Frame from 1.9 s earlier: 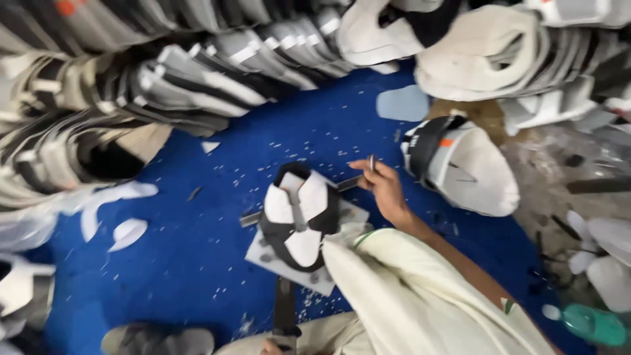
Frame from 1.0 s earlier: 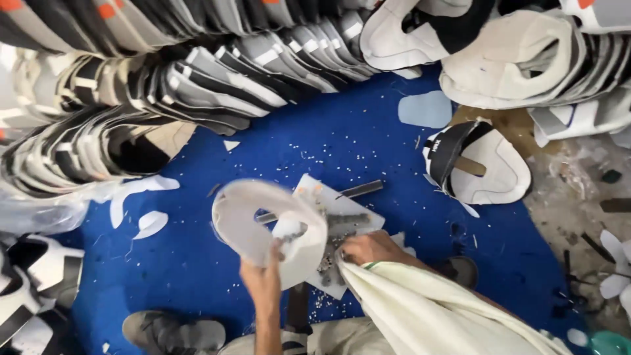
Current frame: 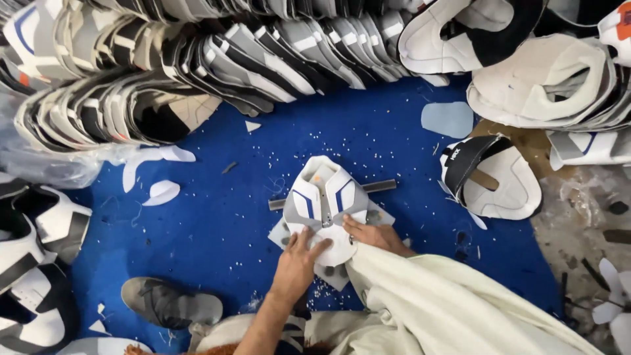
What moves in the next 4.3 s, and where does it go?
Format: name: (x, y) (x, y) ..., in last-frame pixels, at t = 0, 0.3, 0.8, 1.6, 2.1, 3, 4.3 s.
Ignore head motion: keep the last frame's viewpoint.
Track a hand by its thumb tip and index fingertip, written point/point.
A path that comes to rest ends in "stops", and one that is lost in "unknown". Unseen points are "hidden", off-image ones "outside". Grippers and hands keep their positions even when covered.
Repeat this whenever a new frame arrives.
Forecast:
metal hole punch: (353, 192) (353, 218) (337, 208) (335, 206) (334, 205) (332, 179) (331, 174)
flat metal striking bar with wrapped handle: (300, 292) (300, 292) (301, 303) (320, 249) (284, 353) (291, 244) (206, 295)
left hand: (309, 261)/(328, 238) (329, 271)/(326, 245) (311, 352)/(280, 312) (329, 297)/(310, 285) (318, 321)/(302, 320) (321, 288)/(300, 278) (306, 303)/(278, 296)
right hand: (353, 245)/(342, 225) (355, 223)/(348, 216) (333, 213)/(332, 213) (336, 214)/(329, 209) (332, 210)/(325, 207) (329, 188)/(323, 192) (331, 180)/(329, 179)

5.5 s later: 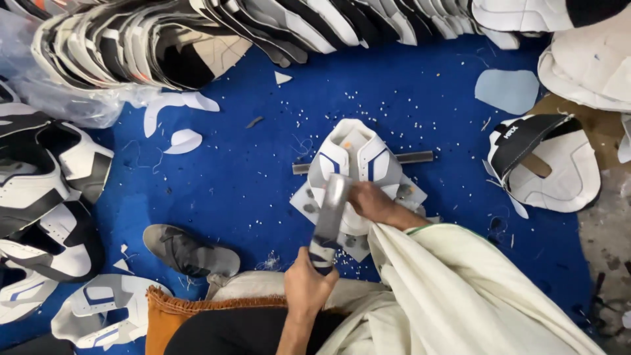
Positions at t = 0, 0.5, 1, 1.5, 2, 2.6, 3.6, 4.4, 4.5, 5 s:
metal hole punch: hidden (339, 168) (339, 155) (336, 145) (347, 132) (342, 132) (454, 160) (403, 209) (418, 186) hidden
flat metal striking bar with wrapped handle: (329, 222) (268, 340) (270, 239) (281, 221) (293, 212) (297, 215) hidden (329, 286) stops
black and white shoe upper: (543, 163) (543, 163) (543, 163) (543, 163) (543, 163) (543, 163) (543, 163) (357, 181) (361, 178) (363, 181)
left hand: (331, 269)/(311, 254) (315, 303)/(286, 298) (321, 275)/(295, 262) (323, 265)/(298, 255) (325, 256)/(306, 247) (326, 261)/(306, 255) unknown
right hand: (342, 193)/(328, 183) (339, 177)/(335, 179) (335, 161)/(332, 162) (332, 155)/(329, 156) (336, 145)/(332, 143) (339, 135)/(335, 134) (458, 160)/(448, 155) (401, 209)/(395, 196) (396, 189)/(404, 172) (397, 199)/(383, 181)

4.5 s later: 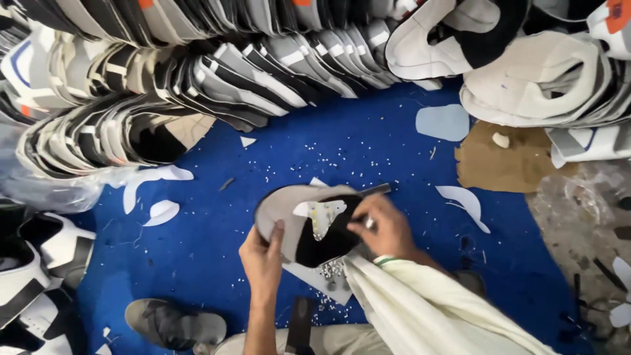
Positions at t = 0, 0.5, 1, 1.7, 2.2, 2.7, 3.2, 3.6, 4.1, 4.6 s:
metal hole punch: (369, 224) hidden hidden (413, 201) (403, 207) (340, 217) (334, 217) (334, 215) (334, 213) (336, 195)
flat metal striking bar with wrapped handle: (301, 325) (301, 325) (301, 325) (301, 325) (301, 325) (308, 333) (303, 286) (322, 271) outside (262, 303)
black and white shoe upper: (311, 225) (321, 227) (326, 232) (328, 221) stops
left hand: (279, 219)/(275, 214) (305, 271)/(312, 254) (339, 292)/(336, 276) (310, 236)/(287, 215) (295, 291)/(269, 265) outside/(296, 334) (331, 353)/(293, 309) (334, 318)/(317, 307) (322, 345)/(299, 340) (323, 313)/(299, 310)
right hand: (351, 229)/(354, 213) (359, 239)/(343, 224) (363, 254)/(349, 241) (403, 205)/(395, 196) (402, 190)/(396, 186) (338, 220)/(336, 222) (337, 222)/(330, 221) (345, 224)/(337, 221) (332, 216)/(328, 214) (334, 201)/(329, 203)

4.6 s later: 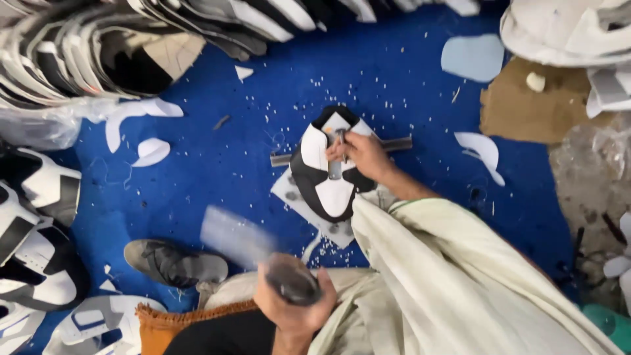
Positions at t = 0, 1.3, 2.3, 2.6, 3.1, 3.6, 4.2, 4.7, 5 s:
metal hole punch: (342, 141) (351, 145) (319, 163) (323, 167) (330, 152) (323, 138) (321, 157) (321, 139) (328, 128)
flat metal striking bar with wrapped handle: (261, 254) (324, 204) (252, 345) (297, 227) (284, 226) (271, 206) (258, 306) (236, 296) (274, 212)
left hand: (324, 263)/(299, 260) (334, 249)/(313, 236) (304, 311)/(279, 300) (320, 261)/(300, 259) (314, 260)/(293, 256) (311, 247)/(287, 245) (317, 252)/(289, 244) (305, 248)/(287, 252) (309, 249)/(291, 246)
right hand: (339, 147)/(334, 149) (351, 150)/(339, 146) (321, 170)/(313, 168) (321, 172)/(314, 167) (323, 162)/(316, 161) (319, 144)/(314, 146) (324, 159)/(318, 158) (322, 149)/(314, 146) (322, 137)/(319, 141)

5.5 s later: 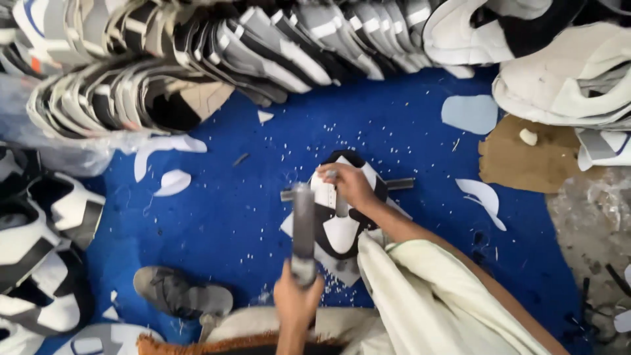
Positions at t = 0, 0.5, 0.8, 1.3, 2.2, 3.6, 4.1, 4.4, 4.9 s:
metal hole punch: (331, 175) (491, 62) (469, 45) (361, 244) (374, 217) (346, 195) (338, 220) (344, 188) (343, 182)
flat metal striking bar with wrapped handle: (304, 233) (306, 292) (306, 292) (306, 292) (306, 292) (308, 268) (314, 288) (297, 255) (311, 251)
black and white shoe upper: (342, 204) (342, 204) (251, 146) hidden hidden hidden hidden hidden hidden
black and white shoe upper: (496, 26) (518, 1) (519, 12) (327, 225) (339, 207) stops
left hand: (318, 276)/(295, 261) (314, 231)/(286, 211) (268, 202)/(269, 205) (292, 223)/(283, 215) (337, 266)/(341, 241) (327, 311)/(305, 306) (332, 298)/(319, 296) (332, 296)/(310, 288) (336, 286)/(313, 278)
right hand: (336, 175)/(328, 169) (477, 60)/(473, 67) (461, 49)/(475, 32) (358, 237)/(352, 230) (373, 220)/(359, 207) (346, 197)/(341, 200) (341, 218)/(332, 213) (343, 193)/(339, 196) (343, 187)/(338, 189)

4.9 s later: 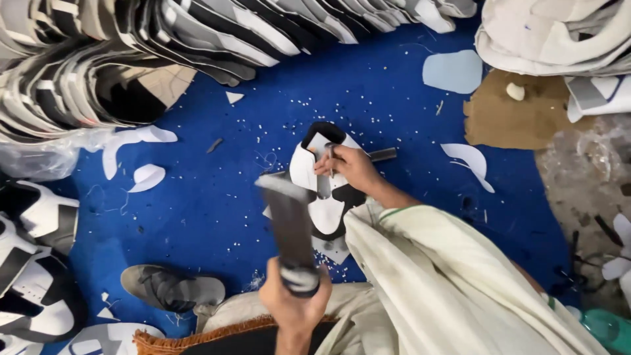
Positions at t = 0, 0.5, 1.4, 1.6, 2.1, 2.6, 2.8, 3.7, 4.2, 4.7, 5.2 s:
metal hole punch: (329, 157) (333, 151) (331, 165) (347, 135) (310, 177) (309, 173) (310, 177) (319, 167) (318, 150) (323, 139) hidden
flat metal striking bar with wrapped handle: (291, 235) (269, 220) (291, 280) (293, 227) (183, 326) (261, 246) (196, 309) (277, 237) (268, 236) (285, 237) (285, 225)
left hand: (324, 265)/(300, 259) (315, 261)/(289, 257) (325, 259)/(299, 247) (321, 263)/(301, 255) (297, 313)/(268, 312) (307, 281)/(285, 281) (298, 305)/(270, 309) (313, 269)/(291, 265) (308, 265)/(286, 262) (314, 265)/(293, 259) (302, 257)/(283, 252)
right hand: (330, 162)/(324, 164) (334, 154)/(327, 154) (332, 164)/(327, 159) (343, 142)/(340, 143) (310, 187)/(307, 188) (307, 181)/(303, 183) (309, 182)/(305, 185) (314, 174)/(310, 175) (315, 161)/(307, 158) (314, 152)/(308, 148) (309, 175)/(300, 164)

